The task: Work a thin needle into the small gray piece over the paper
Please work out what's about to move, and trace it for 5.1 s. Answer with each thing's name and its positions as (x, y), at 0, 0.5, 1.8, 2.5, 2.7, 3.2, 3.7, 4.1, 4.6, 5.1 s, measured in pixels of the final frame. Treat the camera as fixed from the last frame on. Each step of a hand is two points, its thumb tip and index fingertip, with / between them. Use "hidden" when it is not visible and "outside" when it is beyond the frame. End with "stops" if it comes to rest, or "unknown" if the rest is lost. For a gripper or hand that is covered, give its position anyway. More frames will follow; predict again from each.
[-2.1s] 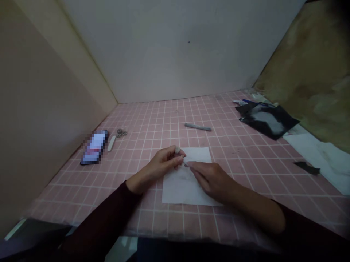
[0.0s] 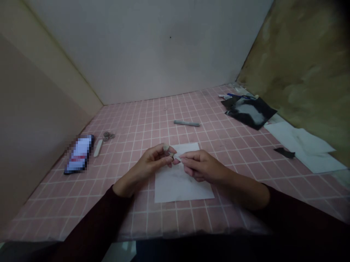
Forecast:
right hand: (181, 162)/(179, 170) (181, 167)/(179, 173) (187, 169)/(177, 167) (183, 167)/(178, 173) (182, 160)/(181, 169) (182, 165)/(180, 174) (183, 168)/(177, 171) (181, 161)/(176, 168) (183, 159)/(178, 167) (182, 166)/(180, 174)

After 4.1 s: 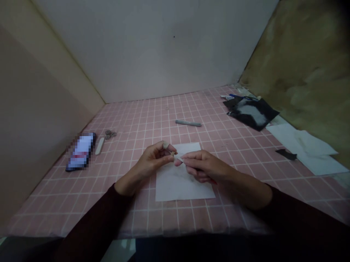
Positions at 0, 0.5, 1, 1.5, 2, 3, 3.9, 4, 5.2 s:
right hand: (182, 160)/(177, 167) (184, 159)/(180, 166) (184, 165)/(181, 173) (182, 167)/(182, 175) (183, 162)/(180, 169) (182, 168)/(183, 175) (184, 159)/(181, 165) (183, 160)/(182, 169) (185, 159)/(180, 166)

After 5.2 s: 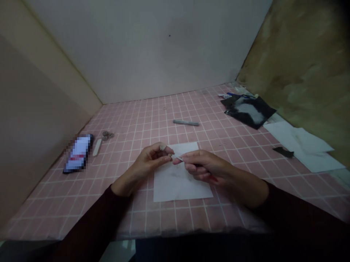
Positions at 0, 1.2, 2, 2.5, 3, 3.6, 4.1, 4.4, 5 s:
thin needle tool with red handle: (184, 162) (176, 165) (177, 161) (178, 162) (179, 163) (181, 163) (184, 162) (179, 163) (179, 164)
right hand: (182, 159)/(177, 166) (181, 170)/(176, 174) (187, 168)/(176, 164) (184, 168)/(177, 170) (180, 166)/(177, 173) (181, 162)/(176, 168) (181, 159)/(178, 166) (180, 167)/(177, 174) (179, 164)/(175, 171)

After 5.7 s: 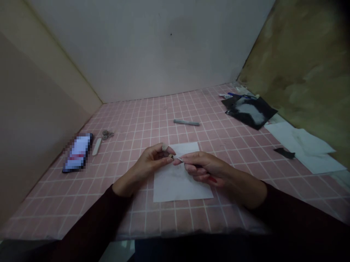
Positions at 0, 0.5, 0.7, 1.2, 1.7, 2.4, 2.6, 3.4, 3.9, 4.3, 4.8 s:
right hand: (182, 159)/(179, 165) (180, 166)/(176, 173) (182, 161)/(176, 167) (181, 163)/(178, 172) (181, 167)/(178, 174) (180, 165)/(180, 175) (181, 161)/(175, 167) (180, 165)/(176, 173) (181, 162)/(180, 169) (182, 163)/(179, 170) (181, 168)/(179, 174)

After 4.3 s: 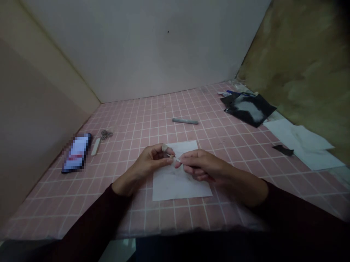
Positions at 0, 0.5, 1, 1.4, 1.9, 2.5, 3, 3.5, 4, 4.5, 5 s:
right hand: (180, 161)/(178, 169) (180, 166)/(178, 173) (179, 166)/(178, 173) (181, 159)/(177, 165) (179, 163)/(179, 170) (182, 167)/(180, 174) (182, 162)/(180, 170) (182, 158)/(179, 163) (180, 167)/(183, 177) (178, 164)/(179, 172) (182, 160)/(179, 165)

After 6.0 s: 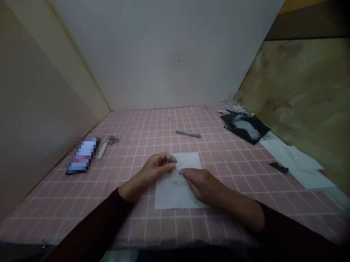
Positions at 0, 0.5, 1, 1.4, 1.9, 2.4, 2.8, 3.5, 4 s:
right hand: (183, 178)/(181, 183) (184, 170)/(181, 177) (186, 167)/(182, 173) (185, 176)/(183, 183) stops

